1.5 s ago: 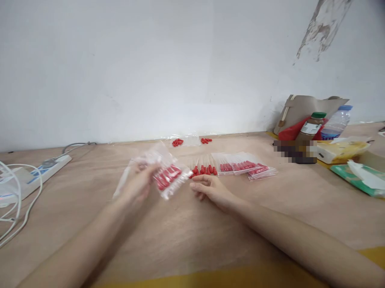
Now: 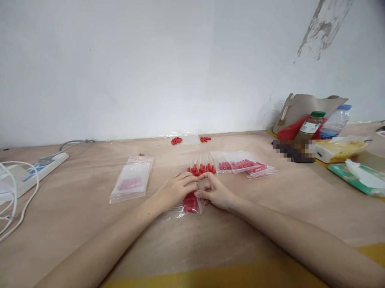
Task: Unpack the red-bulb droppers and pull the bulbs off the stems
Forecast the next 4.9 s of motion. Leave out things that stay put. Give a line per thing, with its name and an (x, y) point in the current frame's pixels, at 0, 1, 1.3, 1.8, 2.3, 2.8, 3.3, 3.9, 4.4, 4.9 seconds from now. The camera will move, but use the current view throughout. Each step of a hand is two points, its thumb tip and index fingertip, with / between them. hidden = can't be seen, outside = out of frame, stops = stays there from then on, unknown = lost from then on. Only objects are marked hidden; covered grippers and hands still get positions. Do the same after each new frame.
bunch of red-bulb droppers: hidden hidden hidden hidden hidden hidden (192, 197) (221, 166) (207, 162) (205, 165)
left hand: (195, 191)/(199, 193) (191, 195)/(193, 204) (185, 189)/(193, 192) (183, 211)/(190, 191) (185, 209)/(189, 192) (185, 208)/(188, 193) (184, 208)/(187, 193) (184, 207)/(187, 194) (184, 207)/(187, 194) (183, 207)/(185, 189)
right hand: (194, 194)/(200, 182) (198, 195)/(199, 201) (202, 201)/(201, 203) (197, 193)/(189, 193) (194, 201)/(192, 195) (195, 199)/(196, 196) (202, 202)/(200, 191) (227, 159)/(230, 156) (208, 164)/(204, 164) (205, 171)/(202, 167)

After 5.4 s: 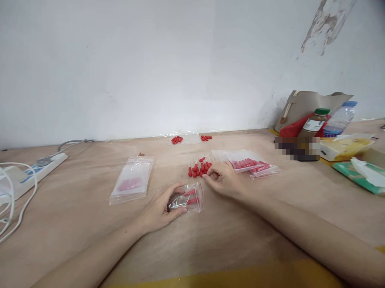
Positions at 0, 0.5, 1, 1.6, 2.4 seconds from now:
bunch of red-bulb droppers: (185, 200) (185, 200) (189, 201) (216, 162) (197, 167)
left hand: (184, 208)/(184, 185) (187, 211)/(186, 186) (187, 213)/(189, 191) (182, 204)/(188, 196) (182, 175)/(181, 166)
right hand: (206, 175)/(210, 178) (196, 202)/(191, 191) (199, 207)/(198, 198) (225, 153)/(224, 151) (194, 160)/(194, 157)

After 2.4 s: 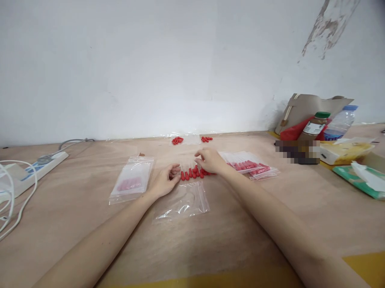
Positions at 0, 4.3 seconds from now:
clear zip bag of droppers: (132, 180) (188, 180)
right hand: (194, 161)/(194, 158) (204, 180)/(207, 183)

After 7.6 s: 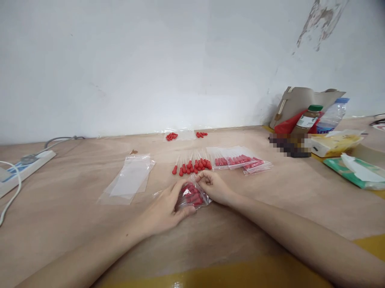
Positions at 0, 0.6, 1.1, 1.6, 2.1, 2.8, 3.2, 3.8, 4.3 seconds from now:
bunch of red-bulb droppers: hidden hidden hidden hidden (191, 191) (209, 166) (209, 147) (184, 165) hidden
left hand: (191, 204)/(193, 182) (186, 212)/(185, 182) (185, 208)/(184, 185) (185, 206)/(185, 190) (185, 205)/(185, 189) (181, 197)/(182, 182) (182, 200)/(187, 189) (180, 202)/(178, 189) (181, 204)/(177, 172)
right hand: (198, 185)/(196, 184) (196, 203)/(193, 190) (197, 207)/(195, 193) (193, 196)/(197, 193) (201, 192)/(199, 182) (215, 161)/(217, 156) (217, 145)/(219, 142) (180, 168)/(176, 167) (210, 182)/(213, 176)

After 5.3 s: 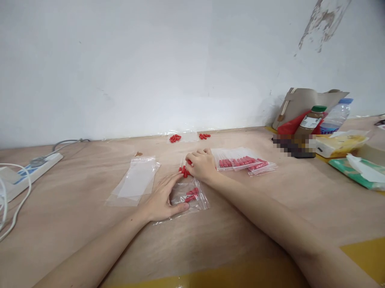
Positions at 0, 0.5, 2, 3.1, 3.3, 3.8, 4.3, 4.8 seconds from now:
clear zip bag of droppers: (187, 198) (188, 197) (188, 201) (141, 175) (142, 175) (138, 180) stops
bunch of red-bulb droppers: (186, 198) (186, 198) (220, 172) (197, 164) (199, 164) hidden hidden hidden
left hand: (188, 205)/(186, 174) (187, 204)/(185, 174) (188, 212)/(193, 191) (133, 171)/(127, 171) (141, 171)/(134, 166) (200, 168)/(199, 166) (174, 170)/(175, 169) (185, 180)/(177, 162)
right hand: (188, 162)/(188, 162) (189, 171)/(191, 171) (227, 161)/(226, 159) (195, 170)/(190, 168) (197, 169)/(195, 160) (242, 159)/(241, 161) (243, 174)/(238, 164) (266, 142)/(267, 143)

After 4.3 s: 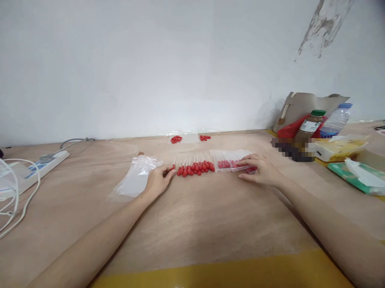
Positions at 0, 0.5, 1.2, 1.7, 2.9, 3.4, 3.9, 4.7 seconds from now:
clear zip bag of droppers: (239, 160) (241, 153) (202, 205) (180, 222) (179, 222) (181, 212) (193, 203) (191, 198)
left hand: (174, 170)/(175, 169) (184, 180)/(176, 162) (198, 172)/(189, 154) (190, 196)/(200, 190) (195, 197)/(195, 200) (187, 190)/(193, 191) (190, 214)/(197, 191) (189, 202)/(194, 190)
right hand: (241, 175)/(236, 165) (262, 144)/(264, 145) (215, 198)/(213, 196) (193, 206)/(193, 192) (199, 198)/(200, 205) (205, 196)/(204, 202) (209, 194)/(203, 197) (200, 201)/(200, 196)

